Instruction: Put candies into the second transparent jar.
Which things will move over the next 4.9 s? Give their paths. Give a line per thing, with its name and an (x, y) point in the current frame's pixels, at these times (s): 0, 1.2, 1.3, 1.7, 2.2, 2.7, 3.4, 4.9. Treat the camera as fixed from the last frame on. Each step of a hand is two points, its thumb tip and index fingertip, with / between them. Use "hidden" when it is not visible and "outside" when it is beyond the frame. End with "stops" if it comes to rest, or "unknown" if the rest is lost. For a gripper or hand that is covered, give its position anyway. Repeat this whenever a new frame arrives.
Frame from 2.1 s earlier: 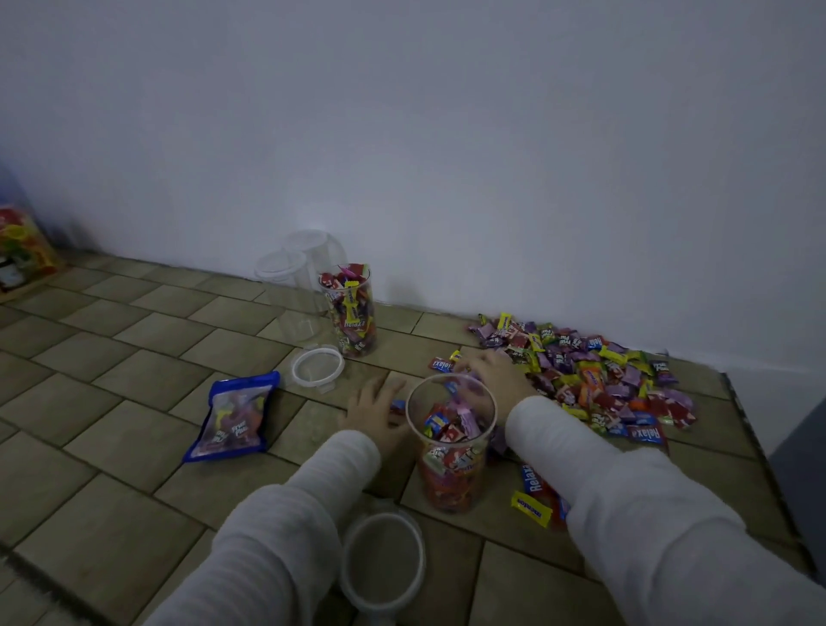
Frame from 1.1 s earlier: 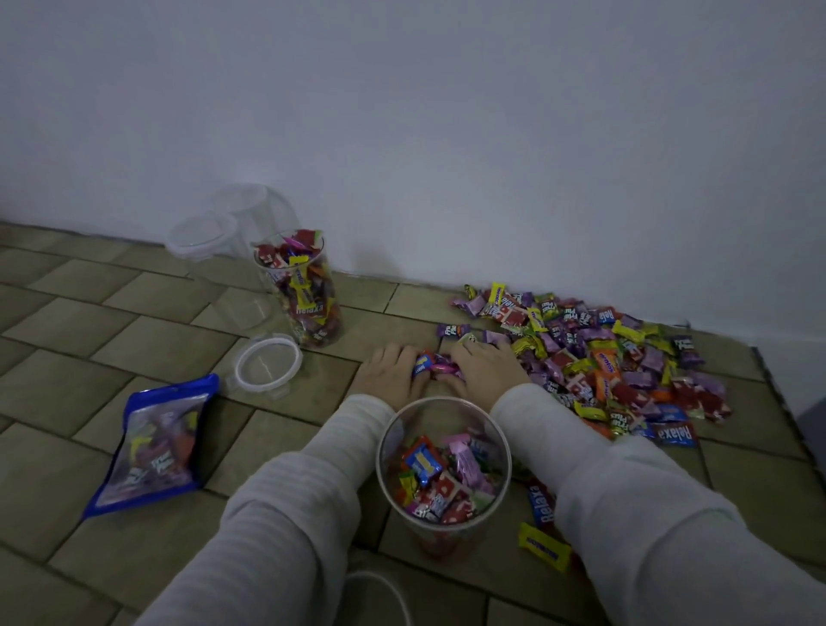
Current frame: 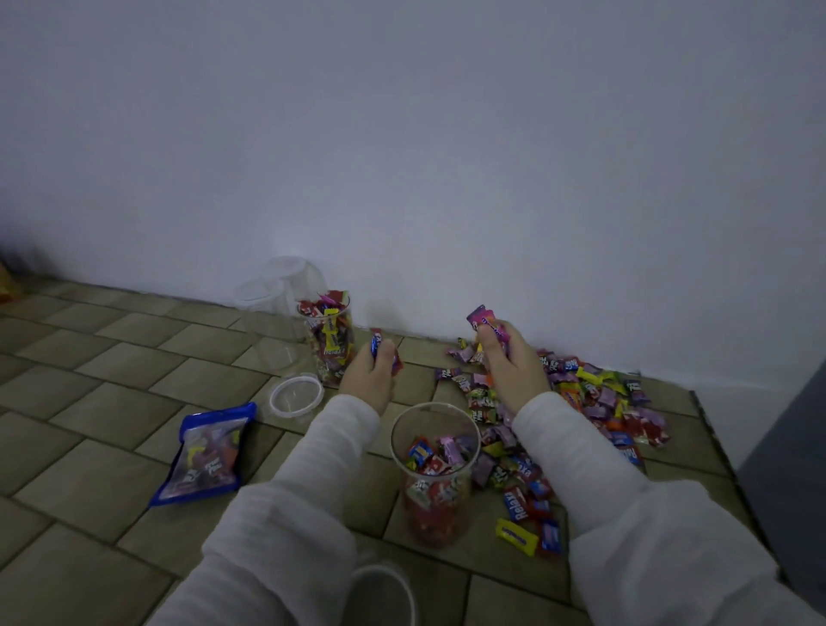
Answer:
handful of blue and red candies: (383, 351) (419, 388) (418, 389) (418, 393) (434, 445) (434, 445) hidden hidden
handful of pink, purple and orange candies: (488, 328) (479, 354) (479, 355) (477, 355) (478, 355) (455, 364) (440, 392) (397, 426)
left hand: (391, 336)/(394, 362) (414, 393)/(431, 388) (416, 396)/(433, 389) (426, 400)/(428, 382) (380, 391)/(424, 397) (385, 400)/(438, 425) (392, 391)/(437, 406) (388, 385)/(429, 400)
right hand: (482, 325)/(474, 331) (481, 334)/(459, 355) (481, 335)/(460, 357) (482, 335)/(461, 359) (482, 334)/(464, 358) (456, 335)/(451, 369) (417, 409)/(424, 383) (398, 416)/(386, 394)

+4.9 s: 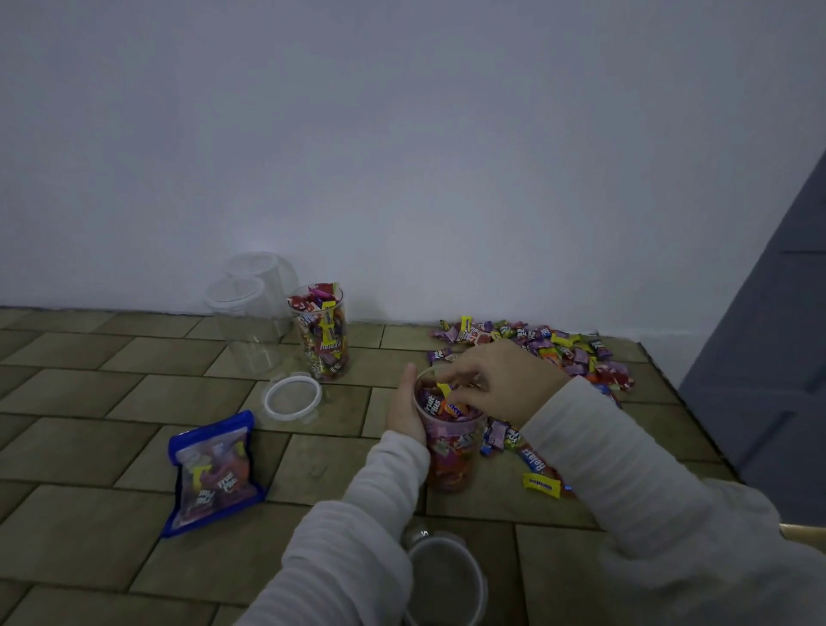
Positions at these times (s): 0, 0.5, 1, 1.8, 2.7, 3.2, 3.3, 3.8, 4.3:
handful of purple wrapped candies: hidden hidden hidden hidden (448, 344) (436, 310) (434, 305) (414, 291) (410, 318)
handful of yellow, purple and red candies: hidden hidden hidden hidden (475, 343) (497, 305) (502, 301) (497, 300) (484, 326)
right hand: (443, 393)/(423, 375) (437, 406)/(434, 391) (444, 371)/(435, 353) (485, 340)/(489, 321) (488, 352)/(472, 342) (488, 304)/(480, 296) (492, 296)/(486, 287) (500, 270)/(499, 256) (492, 299)/(496, 287)

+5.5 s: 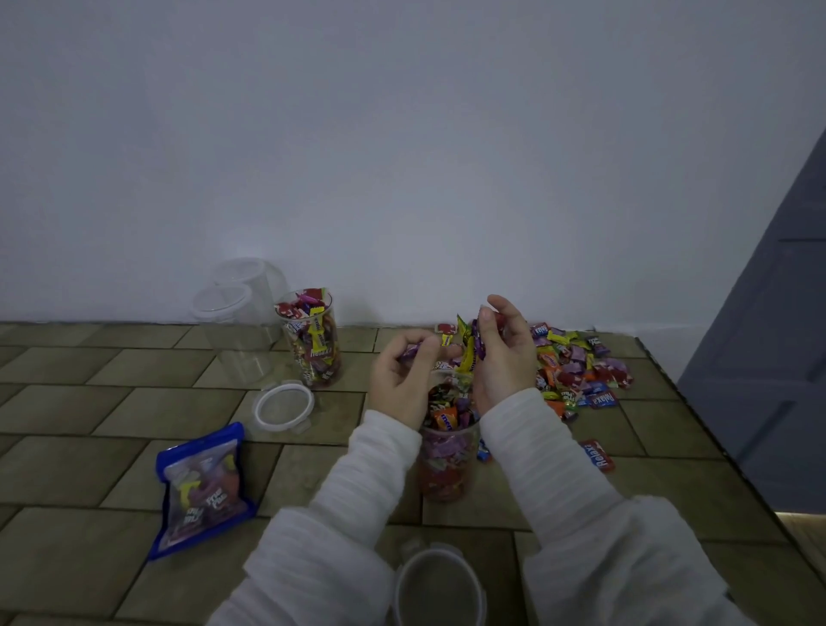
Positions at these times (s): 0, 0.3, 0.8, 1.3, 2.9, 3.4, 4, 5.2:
handful of purple wrapped candies: (416, 352) (438, 398) (438, 398) hidden hidden hidden hidden hidden
handful of yellow, purple and red candies: (475, 339) (474, 341) (470, 346) (470, 359) (450, 401) stops
left hand: (434, 339)/(443, 343) (447, 358)/(453, 359) (395, 364)/(458, 389) (408, 368)/(450, 382) (416, 369)/(438, 380) (544, 313)/(551, 306) (552, 342)/(542, 322) (527, 326)/(527, 303)
right hand: (481, 310)/(486, 298) (481, 310)/(486, 300) (468, 309)/(471, 296) (468, 313)/(466, 300) (454, 377)/(437, 357) (543, 358)/(543, 351) (585, 350)/(591, 340) (562, 326)/(555, 314)

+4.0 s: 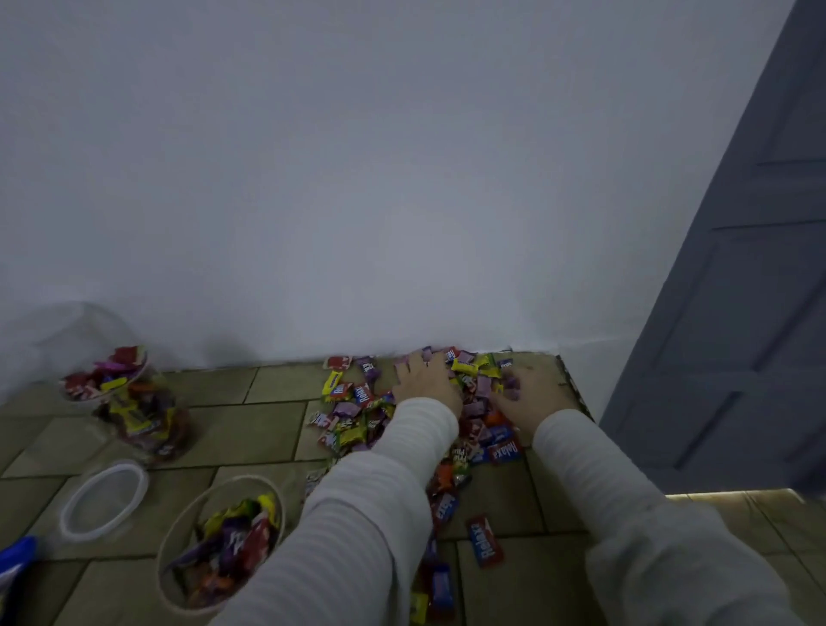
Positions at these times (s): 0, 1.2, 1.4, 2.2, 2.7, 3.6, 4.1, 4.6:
handful of lilac wrapped candies: hidden (414, 341) (405, 332) (169, 454) (159, 488) (205, 524) (205, 524) hidden
handful of yellow, green and purple candies: hidden (454, 358) (461, 360) (274, 435) (255, 452) (254, 454) (225, 471) (213, 530)
left hand: (447, 382)/(439, 354) (410, 368)/(409, 339) (395, 351)/(398, 327) (179, 441)/(158, 456) (190, 479)/(159, 496) (174, 470)/(186, 464) (153, 466)/(242, 492) (170, 464)/(259, 484)
right hand: (485, 389)/(497, 372) (454, 363)/(448, 346) (454, 363)/(449, 348) (296, 393)/(257, 411) (280, 418)/(252, 408) (280, 414)/(245, 416) (242, 426)/(214, 442) (221, 512)/(188, 488)

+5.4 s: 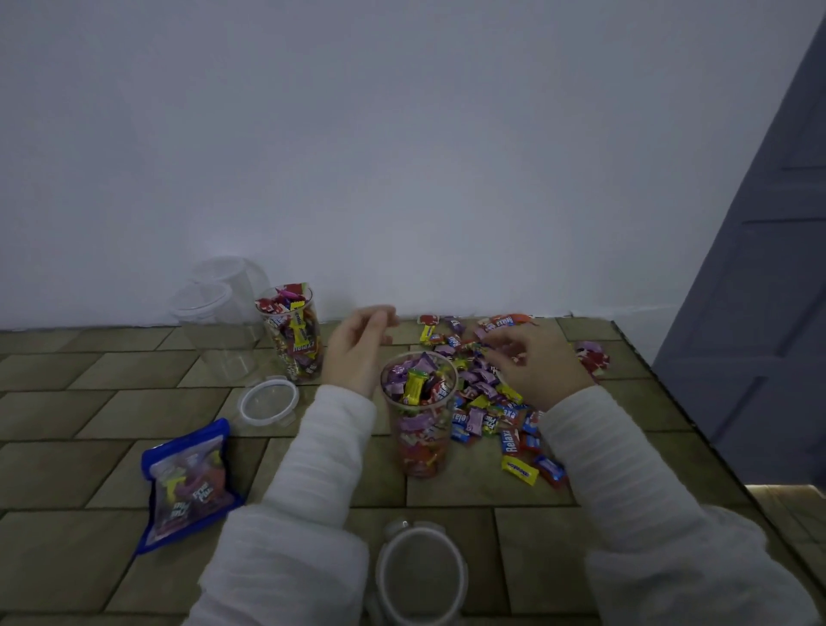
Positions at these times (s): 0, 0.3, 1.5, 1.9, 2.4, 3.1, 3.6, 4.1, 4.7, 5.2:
handful of yellow and red candies: hidden hidden (534, 452) (510, 363) (405, 350) (400, 373) (400, 373) (400, 373) hidden hidden
handful of dark purple candies: hidden hidden (560, 427) (540, 357) (455, 310) (426, 348) (425, 372) hidden hidden hidden
left hand: (378, 315)/(393, 313) (545, 380)/(555, 367) (531, 465)/(530, 447) (527, 358)/(520, 356) (409, 345)/(409, 344) (374, 352)/(436, 369) (366, 354)/(429, 359) (373, 358)/(432, 365) (374, 358)/(426, 367) (372, 355)/(420, 373)
right hand: (485, 352)/(479, 337) (542, 420)/(540, 391) (551, 436)/(552, 413) (520, 360)/(520, 335) (442, 310)/(436, 312) (411, 356)/(410, 334) (417, 369)/(408, 346) (420, 377)/(412, 349) (401, 391)/(394, 387) (409, 377)/(417, 329)

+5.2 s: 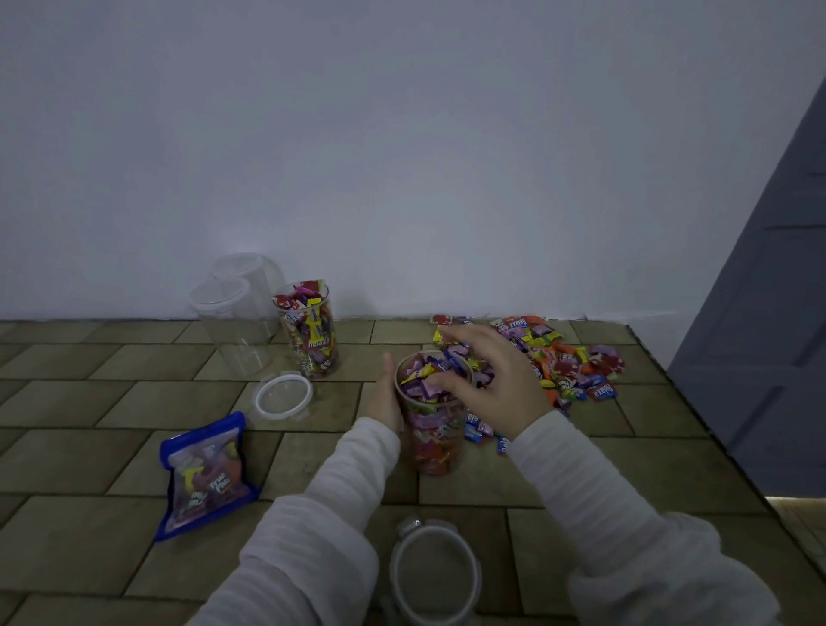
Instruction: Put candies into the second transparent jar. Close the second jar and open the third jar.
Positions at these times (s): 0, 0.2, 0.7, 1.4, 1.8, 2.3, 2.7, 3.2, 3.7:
transparent jar with candies: (434, 414) (434, 414) (435, 413) (435, 389) (404, 307) (359, 284) (350, 291) stops
round clear lid with white rim: (435, 572) (435, 572) (435, 576) (384, 482) (364, 398) (369, 358) (370, 359) (366, 355) hidden
left hand: (387, 352)/(435, 372) (391, 390)/(401, 388) (426, 524)/(414, 505) (360, 442)/(362, 438) (333, 402)/(338, 396) (357, 376)/(362, 372) (358, 373)/(363, 370) (290, 351)/(291, 351) (263, 323)/(209, 322)
right hand: (426, 375)/(434, 327) (427, 418)/(462, 328) (412, 434)/(438, 377) (410, 409)/(438, 360) (380, 319)/(407, 294) (339, 291)/(364, 270) (329, 301)/(359, 278) (338, 275)/(350, 247) (231, 306)/(220, 291)

